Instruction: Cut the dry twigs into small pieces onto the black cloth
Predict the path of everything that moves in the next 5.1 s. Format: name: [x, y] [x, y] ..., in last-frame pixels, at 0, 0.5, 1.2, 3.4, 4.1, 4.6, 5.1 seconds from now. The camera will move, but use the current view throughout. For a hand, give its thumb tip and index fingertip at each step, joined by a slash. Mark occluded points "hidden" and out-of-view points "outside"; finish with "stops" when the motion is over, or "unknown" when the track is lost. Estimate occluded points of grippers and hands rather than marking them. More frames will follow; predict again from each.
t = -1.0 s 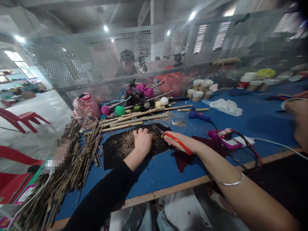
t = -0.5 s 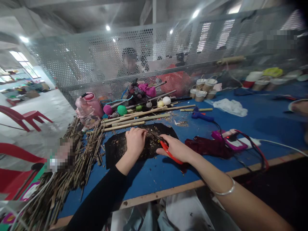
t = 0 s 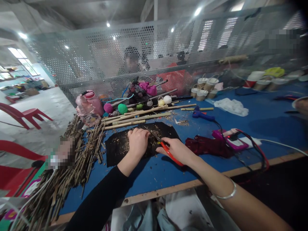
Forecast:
red and yellow handled scissors: [165, 148] [168, 147] [164, 149] hidden [194, 138] stops
dark purple patterned cloth: [136, 92] [136, 92] [136, 92] [134, 84] [124, 102] [102, 142] hidden
left hand: [148, 133]/[149, 136] [149, 129]/[150, 130] [150, 133]/[153, 135] [114, 134]/[117, 132] [111, 133]/[101, 128] unknown
right hand: [156, 150]/[159, 146] [158, 147]/[160, 140] [155, 151]/[157, 141] [132, 63]/[131, 62] unknown

